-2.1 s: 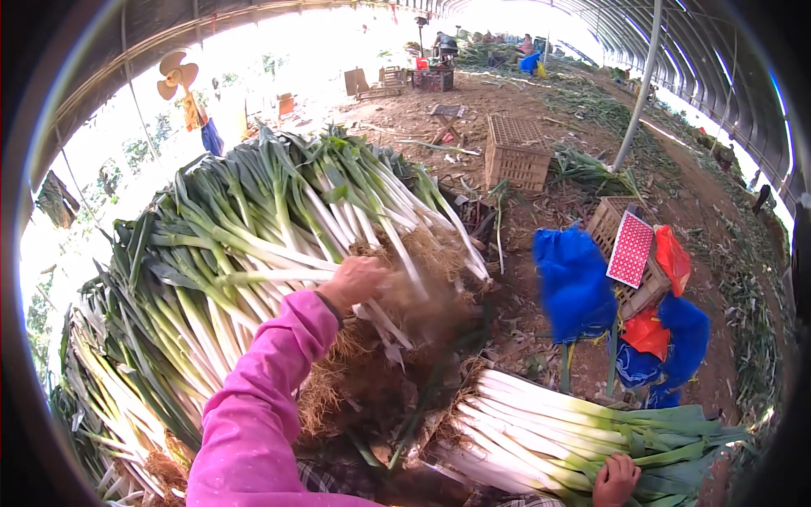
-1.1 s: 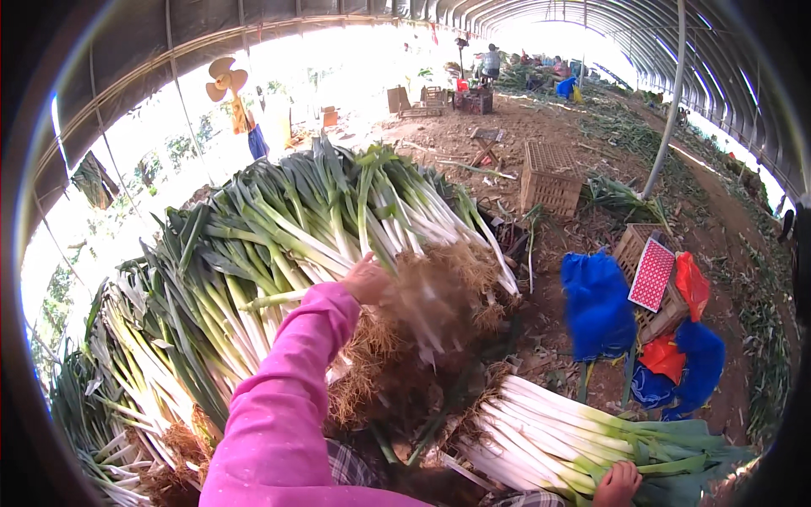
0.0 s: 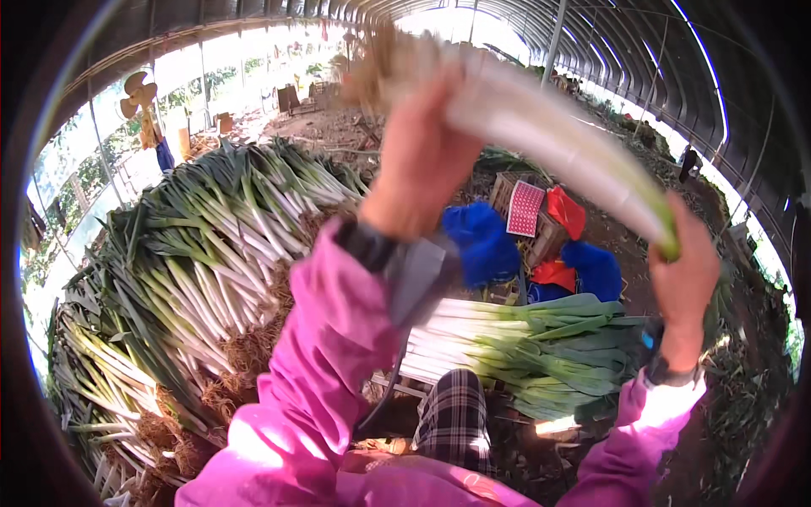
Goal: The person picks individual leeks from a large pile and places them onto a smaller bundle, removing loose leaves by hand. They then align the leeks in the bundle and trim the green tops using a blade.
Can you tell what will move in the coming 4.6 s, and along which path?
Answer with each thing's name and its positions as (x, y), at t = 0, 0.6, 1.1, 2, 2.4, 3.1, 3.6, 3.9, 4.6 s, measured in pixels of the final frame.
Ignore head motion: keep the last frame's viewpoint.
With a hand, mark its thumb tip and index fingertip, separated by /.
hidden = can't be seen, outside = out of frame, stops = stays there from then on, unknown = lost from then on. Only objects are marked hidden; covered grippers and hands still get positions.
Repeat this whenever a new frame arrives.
handful of leeks: (570, 152) (481, 323) (493, 329) hidden hidden hidden hidden hidden hidden
handful of leeks: hidden hidden hidden (220, 214) (220, 214) (220, 214) (220, 214) (227, 227) (195, 218)
left hand: (452, 63)/(482, 51) (412, 315)/(408, 312) (433, 328)/(426, 311) (252, 262)/(252, 257) (252, 240)/(235, 235) (272, 264)/(291, 245) (295, 249)/(296, 247) (270, 277)/(273, 274) (238, 257)/(251, 245)
right hand: (663, 230)/(673, 184) (491, 337)/(491, 324) (511, 356)/(525, 323) (522, 352)/(530, 327) (524, 360)/(533, 327) (523, 361)/(531, 326) (523, 362)/(532, 327) (524, 357)/(531, 324) (521, 346)/(526, 317)

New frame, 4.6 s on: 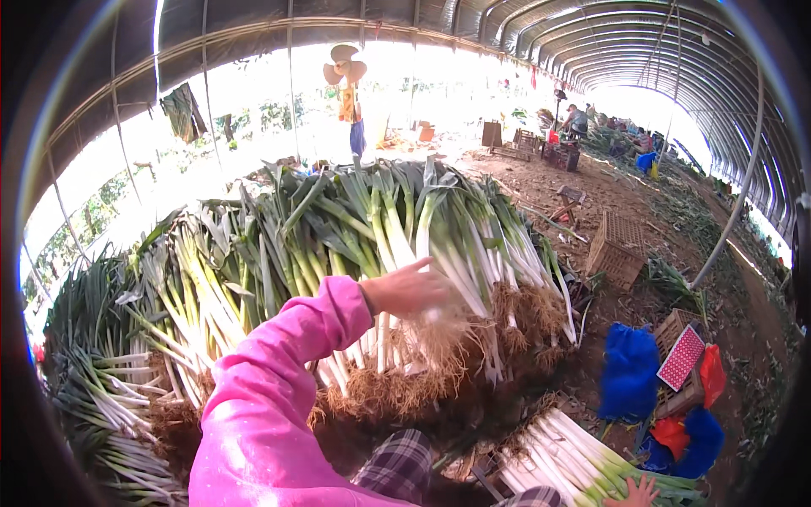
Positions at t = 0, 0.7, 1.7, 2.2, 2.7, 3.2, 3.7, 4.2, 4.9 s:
handful of leeks: (399, 247) (418, 279) hidden hidden (603, 479) (598, 491) hidden hidden hidden
left hand: (425, 306)/(445, 301) (451, 350)/(457, 347) unknown
right hand: (613, 500)/(635, 476) (564, 457)/(586, 429) (615, 308)/(746, 300) unknown

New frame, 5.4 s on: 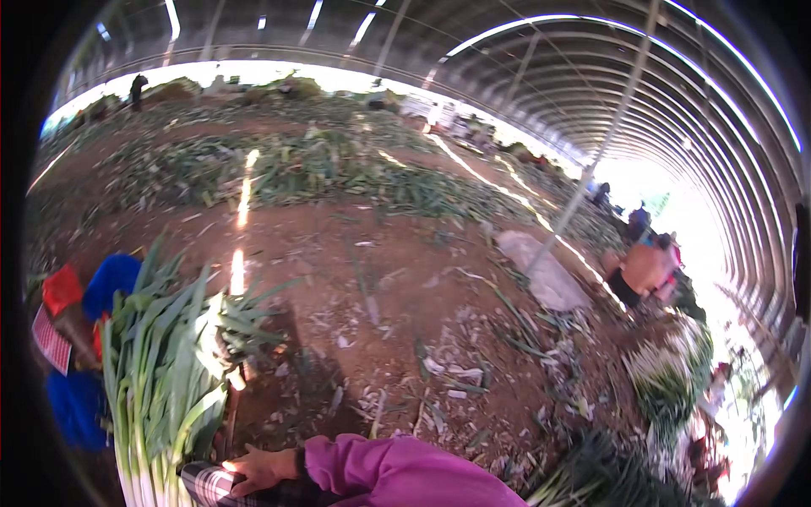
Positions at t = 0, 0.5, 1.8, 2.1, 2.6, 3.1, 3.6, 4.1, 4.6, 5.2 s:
left hand: outside (193, 496)/(182, 484) outside outside outside outside (161, 505)/(151, 497) outside outside unknown
right hand: (236, 495)/(222, 463) (233, 478)/(224, 449) (200, 361)/(207, 323) (196, 335)/(204, 314) (185, 397)/(162, 380) (181, 418)/(179, 419) (154, 407)/(137, 406) (187, 430)/(173, 431) (193, 435)/(177, 435) (197, 445)/(177, 438)

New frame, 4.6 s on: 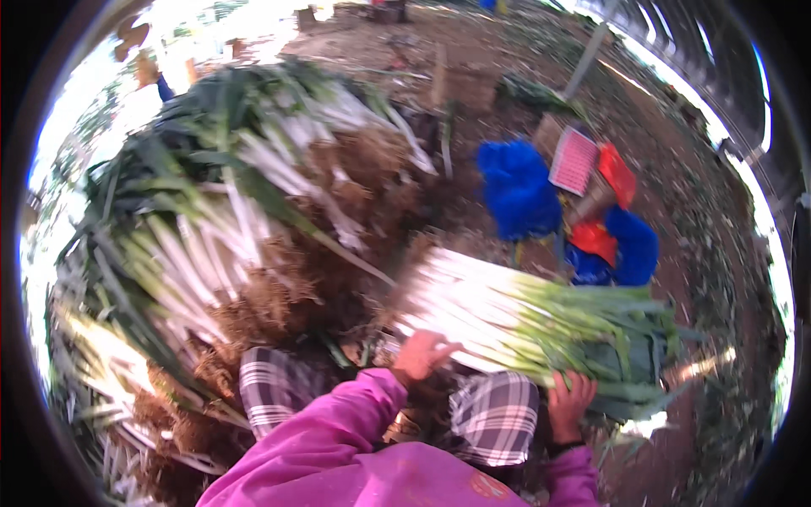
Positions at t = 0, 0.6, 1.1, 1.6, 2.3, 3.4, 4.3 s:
thin single leek: (308, 228) (297, 229) (447, 192) (531, 358) (525, 363) hidden hidden
long single leek: (236, 200) (236, 200) (236, 200) (236, 200) (236, 200) (266, 152) (552, 355)
left hand: (446, 354)/(463, 344) (330, 244)/(328, 246) (442, 209)/(441, 191) (503, 356)/(515, 337) (474, 339)/(483, 318) (280, 152)/(275, 150) (497, 345)/(510, 331)
right hand: (553, 387)/(558, 371) (547, 392)/(556, 371) (553, 392)/(561, 371) (566, 397)/(568, 384) (590, 381)/(595, 376) (573, 377)/(584, 364) (569, 387)/(581, 374)

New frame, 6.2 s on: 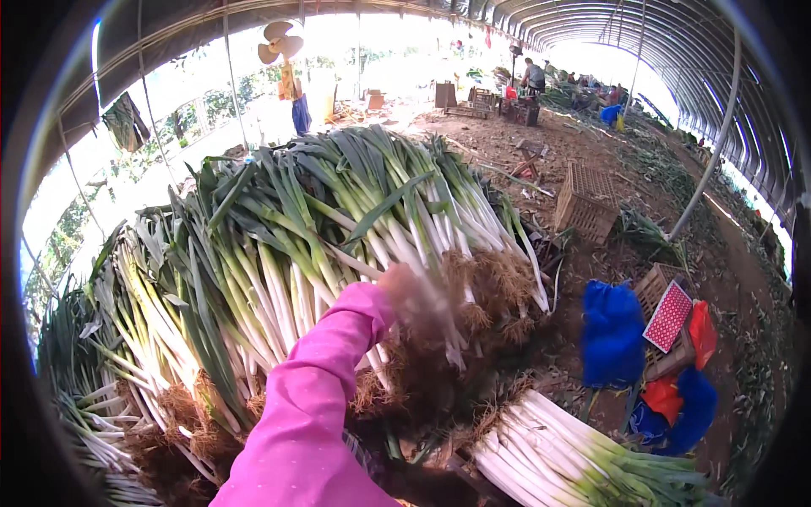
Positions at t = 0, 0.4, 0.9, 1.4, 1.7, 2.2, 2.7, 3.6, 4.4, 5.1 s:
thick leek with roots: (332, 251) (394, 210) hidden (577, 497) (588, 489) hidden hidden hidden hidden hidden
left hand: (402, 289)/(407, 280) (468, 179)/(478, 167) unknown
right hand: outside outside outside/(612, 500) outside outside (658, 464)/(663, 450) (640, 466)/(647, 455) (673, 504)/(686, 480) unknown

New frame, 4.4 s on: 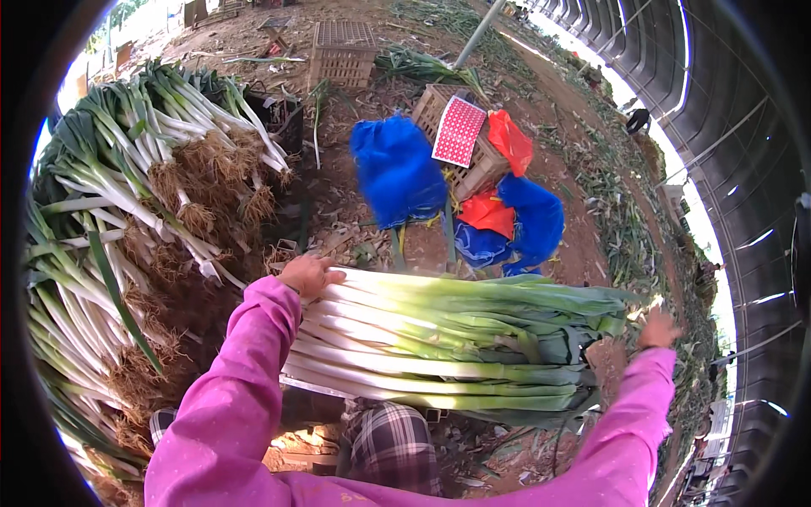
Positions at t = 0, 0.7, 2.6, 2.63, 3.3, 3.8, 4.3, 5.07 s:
pair of leeks: hidden hidden (126, 435) (128, 427) hidden (82, 378) (71, 390) (69, 413)
left hand: (334, 274)/(323, 262) (99, 279)/(87, 278) (183, 470)/(183, 474) (185, 461)/(185, 466) unknown
right hand: (633, 330)/(648, 302) (447, 367)/(458, 328) (274, 366)/(253, 338) (264, 366)/(239, 343) outside/(140, 483) (151, 447)/(144, 432) (150, 468)/(143, 451) (149, 491)/(145, 485)

